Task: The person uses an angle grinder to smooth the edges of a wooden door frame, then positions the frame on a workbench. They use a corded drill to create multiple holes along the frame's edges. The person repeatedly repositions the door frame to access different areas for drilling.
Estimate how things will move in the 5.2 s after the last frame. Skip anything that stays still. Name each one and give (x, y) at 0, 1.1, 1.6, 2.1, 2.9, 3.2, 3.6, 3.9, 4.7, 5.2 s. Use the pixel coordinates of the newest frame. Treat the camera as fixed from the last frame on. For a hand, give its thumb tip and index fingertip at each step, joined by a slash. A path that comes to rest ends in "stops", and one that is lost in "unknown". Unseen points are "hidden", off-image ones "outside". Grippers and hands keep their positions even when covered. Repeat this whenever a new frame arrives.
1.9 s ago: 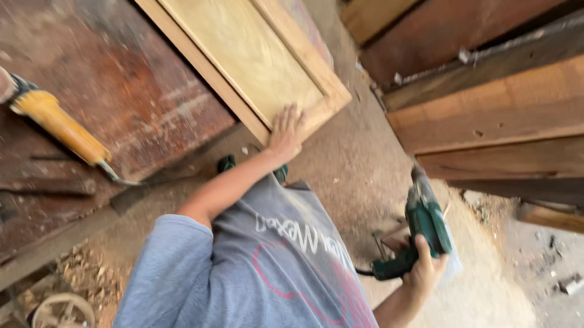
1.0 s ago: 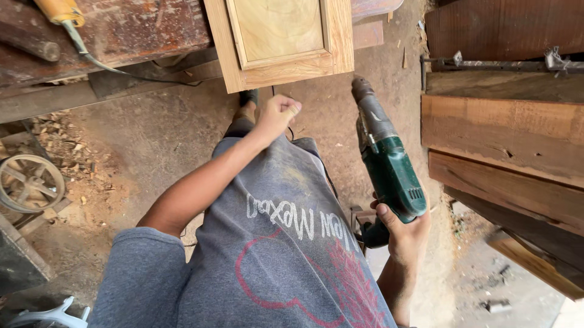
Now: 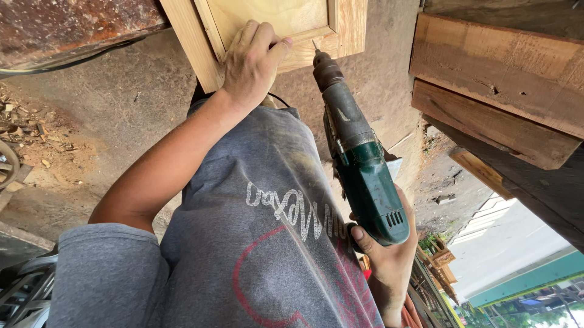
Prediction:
green corded drill: (359, 157) (361, 155) (359, 156) (360, 155) (361, 155) (361, 157) (358, 155) (355, 152) (360, 151) (379, 183)
light wooden panel door: (268, 14) (270, 14) (270, 13) (268, 8) outside outside outside outside outside (271, 5)
left hand: (286, 45)/(284, 46) (284, 46)/(287, 41) (283, 45)/(287, 38) (284, 46)/(289, 37) (287, 41)/(290, 34) (286, 39)/(290, 31) (285, 44)/(291, 33) (286, 42)/(291, 35) (281, 47)/(285, 41) (291, 39)/(288, 32)
right hand: (353, 229)/(389, 187) (355, 227)/(395, 187) (354, 228)/(396, 186) (354, 227)/(397, 186) (356, 223)/(397, 187) (355, 223)/(398, 185) (354, 220)/(393, 183) (353, 219)/(389, 181) (355, 222)/(392, 178) (370, 246)/(401, 206)

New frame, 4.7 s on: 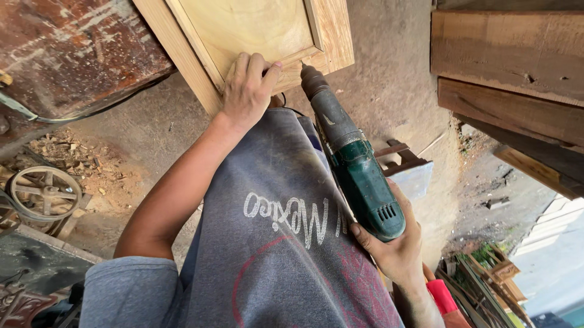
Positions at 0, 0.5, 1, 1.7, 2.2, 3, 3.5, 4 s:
green corded drill: (353, 159) (378, 189) (324, 189) (292, 184) stops
light wooden panel door: (248, 26) (262, 39) (263, 47) (263, 57) stops
left hand: (273, 71)/(275, 65) (283, 62)/(279, 57) unknown
right hand: (353, 229)/(389, 183) (374, 254)/(406, 211) (320, 257)/(355, 211) (283, 259)/(326, 214) stops

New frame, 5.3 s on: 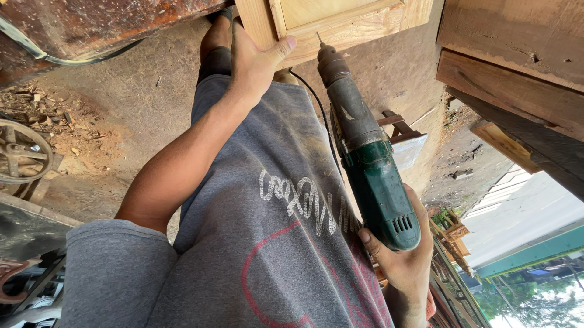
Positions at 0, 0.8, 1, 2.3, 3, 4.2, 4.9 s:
green corded drill: (367, 155) (368, 152) (367, 154) (364, 148) (361, 143) (507, 184) (534, 161)
light wooden panel door: (334, 11) (332, 14) (331, 13) (329, 12) (328, 2) outside outside
left hand: (291, 39)/(264, 20) (291, 38)/(264, 18) (292, 39)/(263, 19) (291, 40)/(262, 19) (291, 37)/(261, 18) (317, 35)/(317, 22) (221, 121)/(224, 110)
right hand: (360, 232)/(404, 188) (363, 228)/(404, 183) (363, 227)/(403, 182) (358, 220)/(398, 178) (355, 217)/(394, 172) (485, 209)/(499, 192) (519, 180)/(533, 164)

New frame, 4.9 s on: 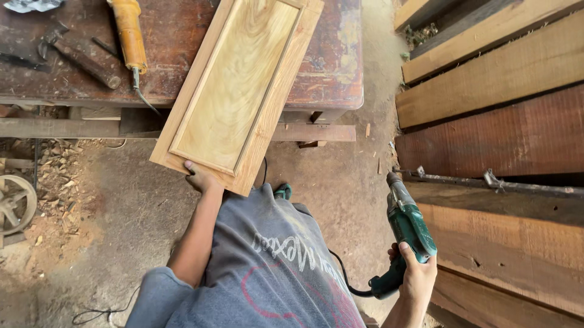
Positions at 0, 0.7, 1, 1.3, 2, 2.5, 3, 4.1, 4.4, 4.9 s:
green corded drill: (407, 226) (418, 224) (417, 233) (405, 221) (401, 174) (426, 146) (428, 141) (401, 93) stops
light wooden panel door: (237, 80) (250, 92) (251, 68) (269, 53) (269, 49) (279, 51) (279, 51) (287, 70) stops
left hand: (186, 162)/(192, 170) (155, 116)/(158, 121) (154, 54)/(152, 64) (174, 21)/(167, 34) (286, 99)/(287, 64) (363, 130)/(356, 119) (340, 107)/(339, 99) (351, 72)/(349, 71) stops
right hand: (402, 243)/(413, 236) (414, 240)/(424, 234) (411, 250)/(422, 244) (399, 233)/(410, 231) (390, 190)/(406, 193) (422, 172)/(437, 160) (428, 168)/(441, 150) (405, 97)/(427, 111) (403, 96)/(426, 110) (406, 98)/(427, 115)

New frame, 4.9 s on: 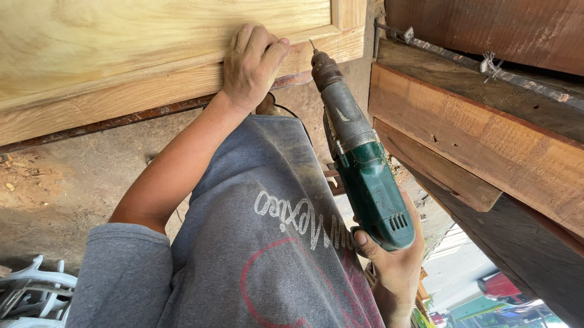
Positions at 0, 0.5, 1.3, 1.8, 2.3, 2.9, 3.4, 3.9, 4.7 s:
light wooden panel door: (166, 41) (169, 34) (171, 25) (176, 16) (178, 4) outside outside outside (102, 13)
right hand: (358, 236)/(395, 194) (356, 236)/(396, 192) (349, 232)/(392, 195) (349, 233)/(391, 195) (346, 233)/(390, 196) (347, 231)/(389, 195) (343, 228)/(385, 192) (344, 226)/(386, 190) (343, 236)/(384, 188)

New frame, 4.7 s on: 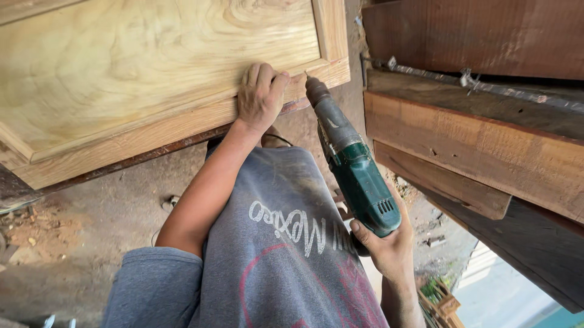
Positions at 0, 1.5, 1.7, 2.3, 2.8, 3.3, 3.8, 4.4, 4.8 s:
green corded drill: (352, 162) (300, 167) (315, 186) (363, 247) (357, 258) (347, 266) (334, 291) (273, 223) (260, 219)
light wooden panel door: (160, 66) (403, 220) (403, 220) (403, 220) (403, 220) (403, 220) (271, 170) (132, 117) (127, 116)
left hand: (285, 77)/(284, 79) (355, 207)/(353, 198) unknown
right hand: (354, 227)/(384, 184) (341, 236)/(343, 232) (316, 242)/(313, 240) (384, 261)/(391, 244) (355, 289)/(378, 260) (339, 294)/(366, 267) outside/(356, 281) (264, 285)/(302, 239) (254, 288)/(293, 239)

